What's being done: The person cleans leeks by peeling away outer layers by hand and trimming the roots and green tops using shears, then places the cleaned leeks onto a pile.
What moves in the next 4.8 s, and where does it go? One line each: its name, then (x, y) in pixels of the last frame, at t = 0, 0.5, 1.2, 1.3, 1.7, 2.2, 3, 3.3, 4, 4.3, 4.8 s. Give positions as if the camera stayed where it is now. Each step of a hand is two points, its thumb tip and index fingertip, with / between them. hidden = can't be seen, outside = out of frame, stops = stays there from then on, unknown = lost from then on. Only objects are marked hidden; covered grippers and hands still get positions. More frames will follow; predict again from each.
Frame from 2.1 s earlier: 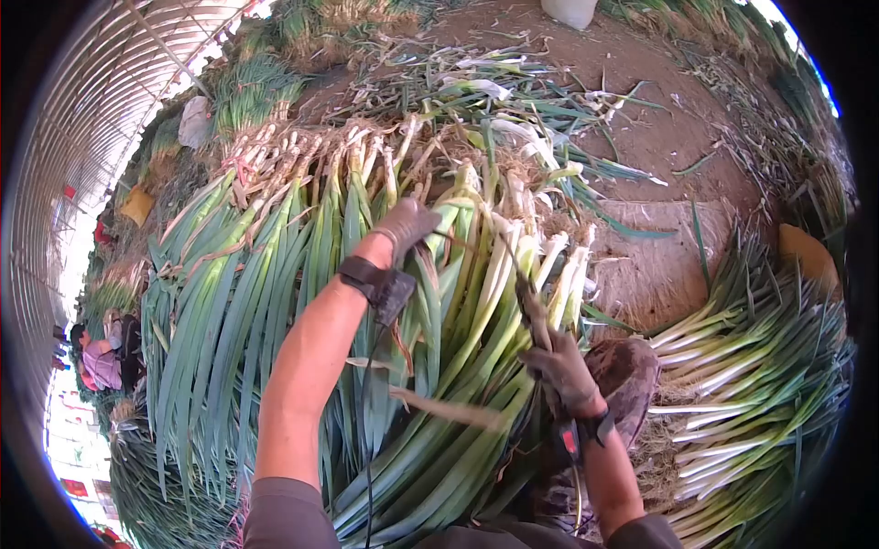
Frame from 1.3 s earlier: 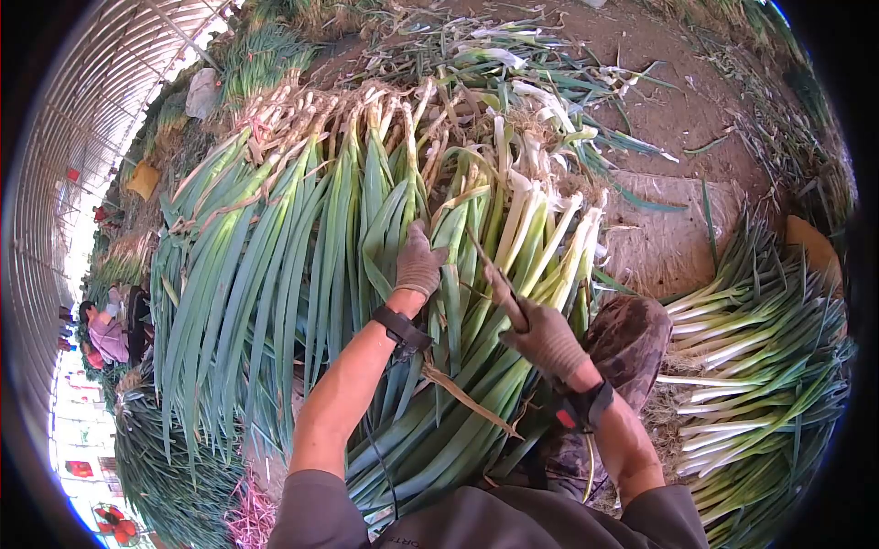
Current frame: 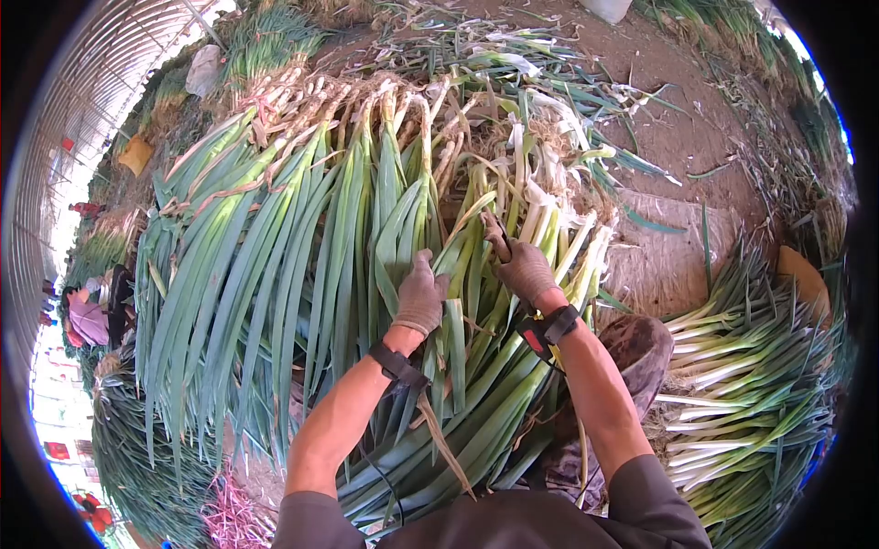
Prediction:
metal air-gun peeling tool: (497, 240) (496, 223) (563, 352) (550, 381) (546, 407) (457, 452) (425, 488) stops
bunch of three leeks: (471, 254) (471, 254) (471, 254) (471, 254) (471, 254) (471, 254) (477, 248) (474, 250) (453, 196) (486, 189) (582, 211)
left hand: (444, 274)/(425, 251) (438, 298)/(447, 272) (447, 267)/(448, 261) (450, 270)/(447, 266) (457, 274)/(445, 266) (395, 169)/(385, 174) (455, 259)/(453, 255) (454, 274)/(443, 268) (395, 210)/(398, 186) (378, 170)/(375, 161) (240, 175)/(243, 182)
right hand: (502, 265)/(510, 258) (499, 251)/(507, 245) (549, 393)/(569, 355) (538, 425)/(556, 381) (534, 454)/(559, 409) (473, 496)/(465, 447) (475, 271)/(481, 270) (469, 273)/(474, 269) (473, 198)/(483, 192) (462, 174)/(471, 171) (587, 146)/(583, 159)

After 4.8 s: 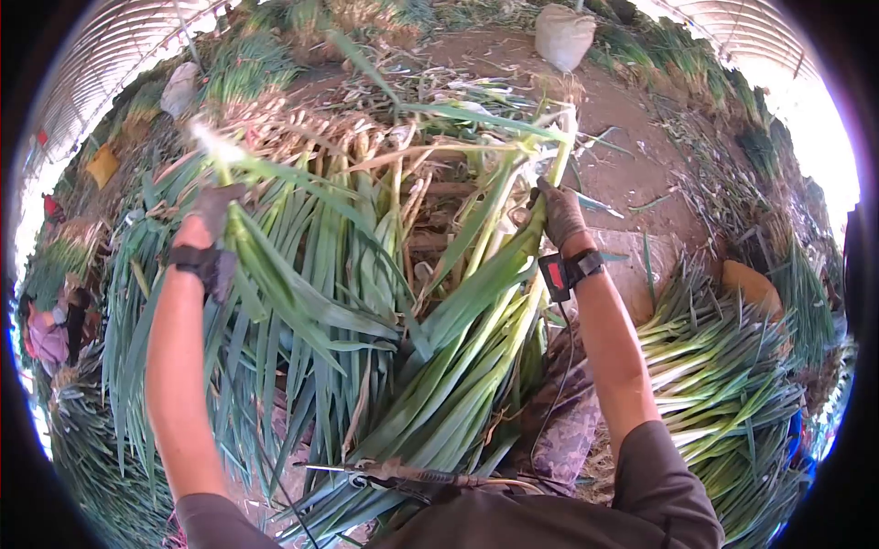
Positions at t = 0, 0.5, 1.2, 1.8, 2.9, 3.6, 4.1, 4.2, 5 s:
bunch of three leeks: (533, 231) (469, 232) (453, 280) (459, 282) (495, 251) (515, 290) (559, 324) (557, 316) (563, 325)
peeled leek skins and leaves: hidden hidden hidden hidden (459, 229) (454, 242) (313, 195) (359, 200) (448, 171)
left hand: (240, 185)/(241, 193) (475, 214)/(464, 208) (455, 272)/(455, 257) (449, 263)/(439, 252) (511, 269)/(483, 252) (482, 187)/(475, 169) (265, 129)/(268, 133) (343, 148)/(343, 142) (438, 118)/(445, 122)
right hand: (537, 178)/(533, 189) (504, 191)/(491, 196) (476, 249)/(475, 260) (492, 306)/(484, 299) (478, 233)/(498, 224) (503, 298)/(494, 256) (554, 333)/(541, 292) (549, 329)/(540, 300) (552, 342)/(545, 328)

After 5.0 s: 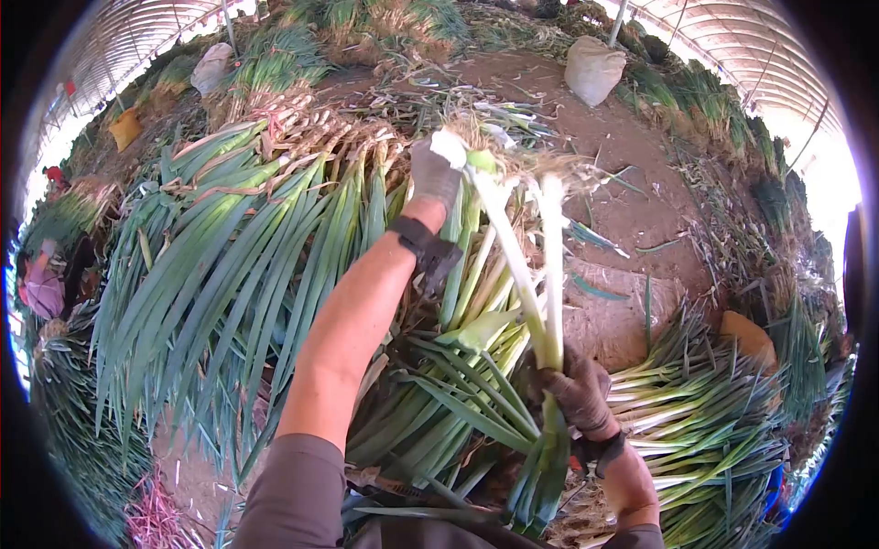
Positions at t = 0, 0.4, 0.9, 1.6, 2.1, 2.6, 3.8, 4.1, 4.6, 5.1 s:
bunch of three leeks: (549, 360) (580, 392) (503, 284) (463, 279) (478, 289) (542, 297) (609, 305) (602, 298) (568, 268) (564, 256)
peeled leek skins and leaves: (460, 192) (374, 155) (392, 196) (440, 230) (377, 135) (467, 232) (493, 56) (569, 43) hidden hidden
left hand: (457, 139)/(464, 144) (382, 97)/(384, 97) (389, 166)/(392, 146) (428, 215)/(437, 199) (366, 95)/(358, 80) (450, 237)/(467, 224) (502, 41)/(485, 21) (586, 297)/(579, 267) (586, 212)/(575, 220) (613, 243)/(596, 224)
right hand: (538, 374)/(533, 359) (572, 397)/(571, 374) (501, 254)/(490, 255) (448, 259)/(452, 240) (465, 274)/(464, 261) (542, 291)/(524, 261) (619, 292)/(606, 282) (615, 282)/(602, 275) (577, 273)/(577, 254) (533, 271)/(559, 263)

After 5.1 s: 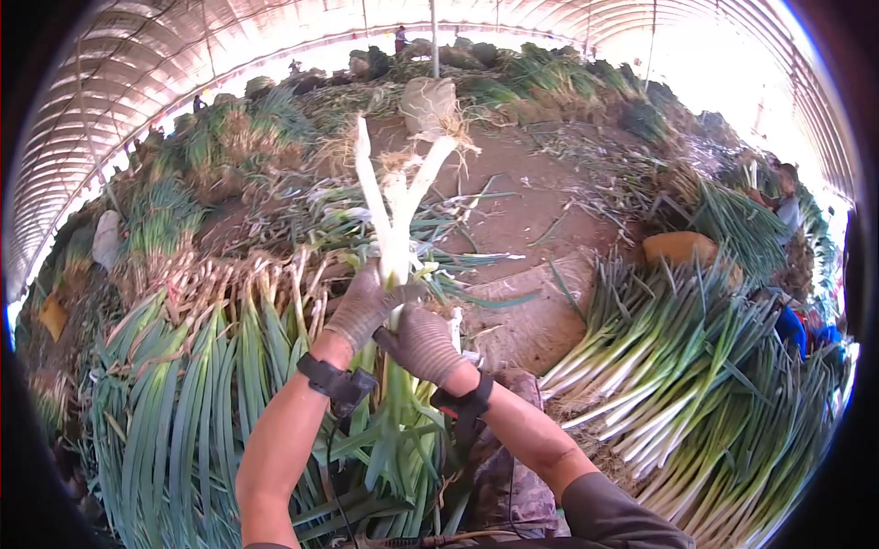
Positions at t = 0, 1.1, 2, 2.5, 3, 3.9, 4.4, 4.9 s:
bunch of three leeks: (396, 309) (433, 426) (704, 422) (692, 400) (692, 400) hidden hidden hidden
thick bunch of leeks: hidden hidden (417, 410) (417, 410) (417, 410) (399, 407) (308, 391) (331, 396)
left hand: (416, 281)/(405, 271) (429, 444)/(429, 424) (423, 427)/(406, 393) (409, 429)/(398, 407) (387, 418)/(374, 408) (387, 405)/(372, 399) (315, 376)/(309, 368) (336, 383)/(329, 372)
right hand: (375, 334)/(401, 315) (460, 397)/(445, 378) (665, 456)/(669, 464) (663, 438)/(661, 441) (548, 389)/(546, 383) (398, 400)/(417, 393) (398, 377)/(407, 372) (408, 367)/(404, 369)

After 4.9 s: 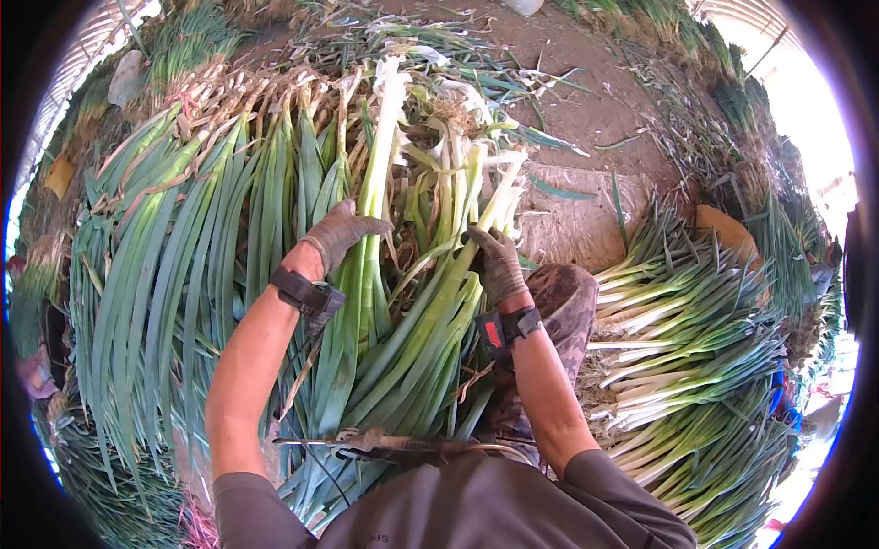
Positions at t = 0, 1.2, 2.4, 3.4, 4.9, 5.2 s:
thick bunch of leeks: (368, 240) (411, 262) (399, 239) (381, 123) (551, 302) (629, 297)
peeled leek skins and leaves: hidden hidden hidden hidden (327, 194) (243, 193)
left hand: (386, 225)/(375, 209) (426, 249)/(424, 229) (376, 230)/(368, 208) (406, 131)/(379, 117) (278, 97)/(276, 95) (213, 122)/(207, 125)
right hand: (477, 226)/(467, 227) (473, 248)/(478, 243) (424, 214)/(440, 222) (345, 65)/(349, 61) (536, 351)/(530, 315) (618, 314)/(618, 304)

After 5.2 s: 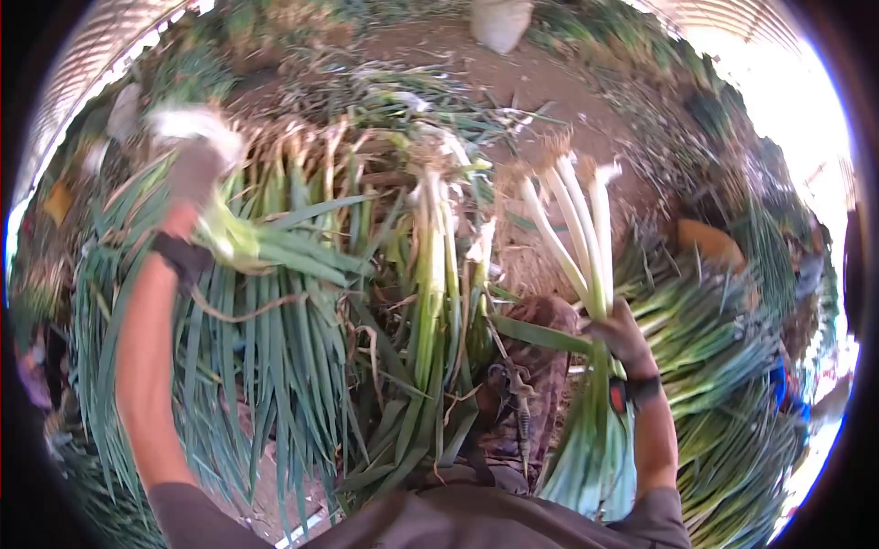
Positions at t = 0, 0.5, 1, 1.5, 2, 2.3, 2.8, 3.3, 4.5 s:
thick bunch of leeks: (599, 316) (587, 315) (528, 347) (597, 254) (421, 204) (375, 281) (414, 302) (467, 317) (702, 401)
peeled leek skins and leaves: (240, 236) (406, 106) (391, 98) hidden hidden hidden hidden hidden hidden
left hand: (214, 170)/(209, 172) (403, 9)/outside (437, 206)/(429, 201) (290, 163)/(272, 135) (372, 342)/(391, 321) (404, 360)/(417, 367) (423, 406)/(420, 403) (404, 297)/(420, 293) (416, 302)/(405, 297)
right hand: (585, 331)/(586, 322) (575, 324)/(573, 315) (515, 367)/(514, 331) (572, 264)/(576, 198) (421, 209)/(369, 211) (413, 304)/(389, 277) (412, 392)/(412, 367) (485, 418)/(487, 369) (655, 427)/(655, 434)

